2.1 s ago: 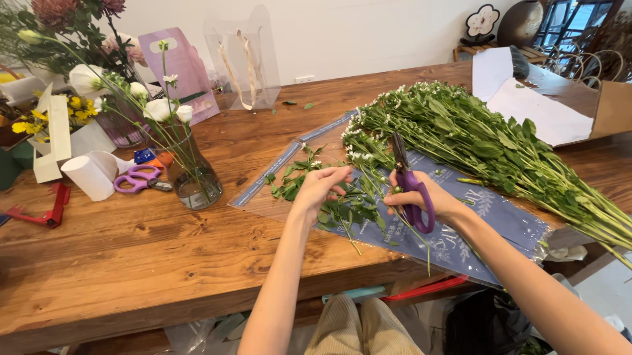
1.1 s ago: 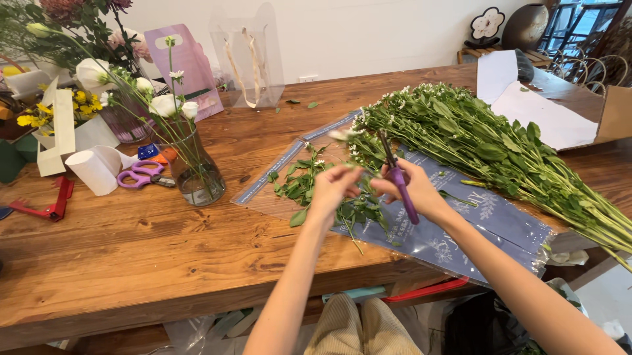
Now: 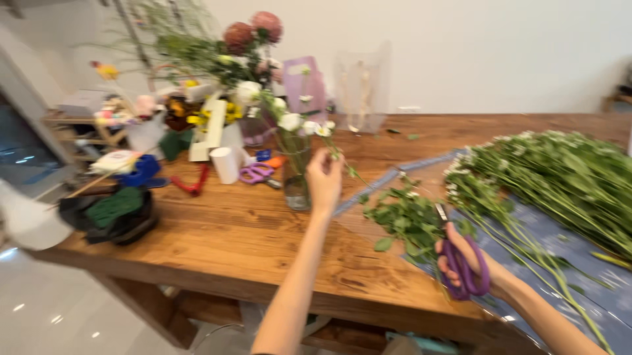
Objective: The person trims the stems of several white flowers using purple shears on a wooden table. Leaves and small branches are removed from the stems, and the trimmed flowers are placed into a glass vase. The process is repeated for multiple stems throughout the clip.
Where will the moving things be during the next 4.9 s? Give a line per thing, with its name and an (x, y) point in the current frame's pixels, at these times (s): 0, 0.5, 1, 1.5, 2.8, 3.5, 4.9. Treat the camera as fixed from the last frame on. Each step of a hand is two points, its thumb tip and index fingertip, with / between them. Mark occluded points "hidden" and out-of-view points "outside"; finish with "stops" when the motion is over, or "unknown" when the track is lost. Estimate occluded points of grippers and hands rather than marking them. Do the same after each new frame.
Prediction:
purple shears: (455, 254) (454, 246) (457, 246) (456, 249) (571, 274) (535, 274) (527, 279)
short white flower sprig: (348, 168) (273, 146) (296, 162) hidden (301, 175) stops
long branching white flower stem: (513, 242) (513, 242) (513, 242) (513, 242) (523, 250) (497, 256) (487, 255)
left hand: (339, 157)/(340, 153) (266, 122)/(271, 117) (309, 145)/(297, 135) (293, 139)/(294, 140) (421, 198)/(426, 198) (467, 221)/(466, 210) (434, 215)/(431, 205)
right hand: (443, 225)/(435, 253) (444, 218)/(435, 243) (446, 221)/(439, 243) (443, 227)/(436, 242) (540, 286)/(536, 263) (510, 286)/(506, 261) (508, 293)/(500, 267)

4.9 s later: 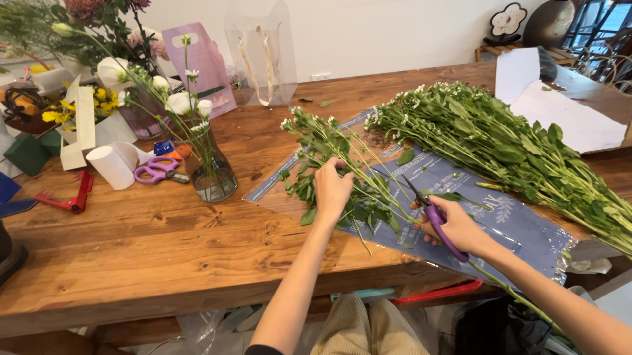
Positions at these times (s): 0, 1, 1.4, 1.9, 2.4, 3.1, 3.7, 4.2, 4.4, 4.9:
long branching white flower stem: (397, 202) (405, 204) (410, 191) (396, 201) (398, 205) (399, 207) (394, 206) (396, 204) (393, 202) (400, 205)
left hand: (352, 175)/(348, 165) (326, 153)/(332, 153) (355, 172)/(352, 163) (375, 184)/(358, 179) (344, 159)/(349, 166) (351, 173)/(348, 165) (347, 174)/(345, 182) (348, 175)/(348, 180) (340, 171)/(343, 175) (346, 165)/(345, 178)
right hand: (420, 229)/(412, 209) (418, 227)/(412, 201) (421, 228)/(412, 210) (407, 238)/(414, 228) (411, 229)/(412, 219) (415, 233)/(412, 228) (411, 232)/(411, 229) (412, 228)/(410, 221) (406, 225)/(406, 215) (420, 233)/(426, 228)

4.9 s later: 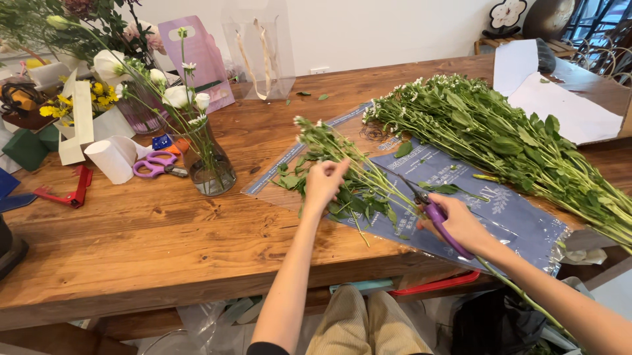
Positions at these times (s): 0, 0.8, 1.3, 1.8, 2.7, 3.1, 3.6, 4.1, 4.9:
purple shears: (432, 211) (440, 213) (436, 215) (442, 214) (359, 168) (357, 167) (367, 163) (356, 156) (354, 157)
long branching white flower stem: (397, 195) (402, 196) (399, 201) (407, 202) (385, 205) (383, 207) (388, 207) (383, 200) (382, 203)
left hand: (344, 158)/(343, 171) (344, 170)/(347, 170) (301, 165)/(300, 163) (342, 168)/(339, 167) (342, 178)/(344, 174) (324, 172)/(326, 172) (331, 160)/(330, 157) (335, 163)/(336, 162) (311, 153)/(311, 148)
right hand: (417, 224)/(423, 218) (427, 228)/(424, 219) (425, 228)/(431, 221) (428, 229)/(434, 222) (343, 182)/(351, 171) (345, 180)/(349, 170) (350, 179)/(355, 169) (339, 169)/(344, 156) (335, 169)/(341, 158)

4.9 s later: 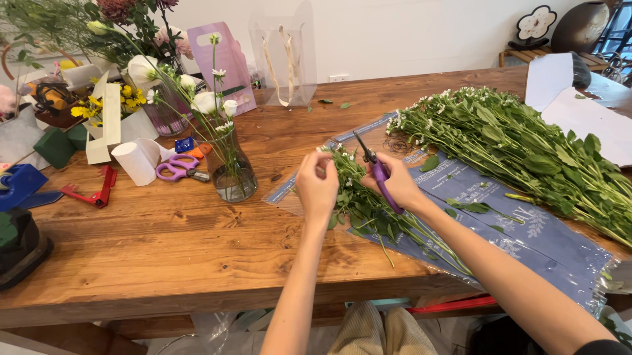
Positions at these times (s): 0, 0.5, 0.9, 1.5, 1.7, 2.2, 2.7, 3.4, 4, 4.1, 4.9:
left hand: (333, 164)/(334, 160) (345, 162)/(342, 160) (325, 156)/(332, 160) (340, 175)/(340, 158) (342, 175)/(341, 161) (339, 172)/(336, 151) (345, 173)/(347, 163) (336, 171)/(332, 157) (332, 166)/(333, 166) (311, 163)/(316, 162) (337, 173)/(338, 165)

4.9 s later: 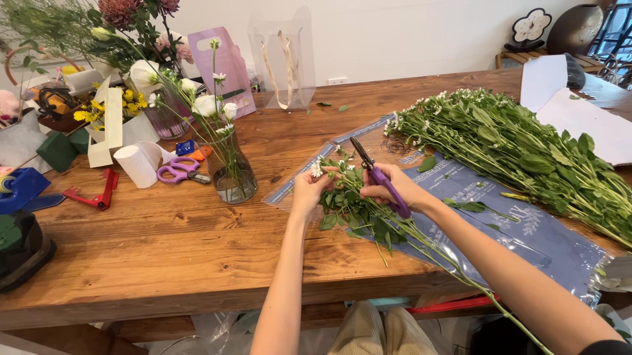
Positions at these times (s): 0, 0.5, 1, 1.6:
purple shears: (377, 176) (398, 178) (408, 205) (440, 160)
long branching white flower stem: (405, 229) (413, 234) (421, 246) (436, 192)
left hand: (335, 175)/(336, 167) (315, 181)/(314, 174) (367, 189)/(369, 185) (383, 135)/(375, 129)
right hand: (361, 193)/(363, 183) (377, 193)/(378, 184) (404, 215)/(410, 207) (412, 177)/(426, 163)

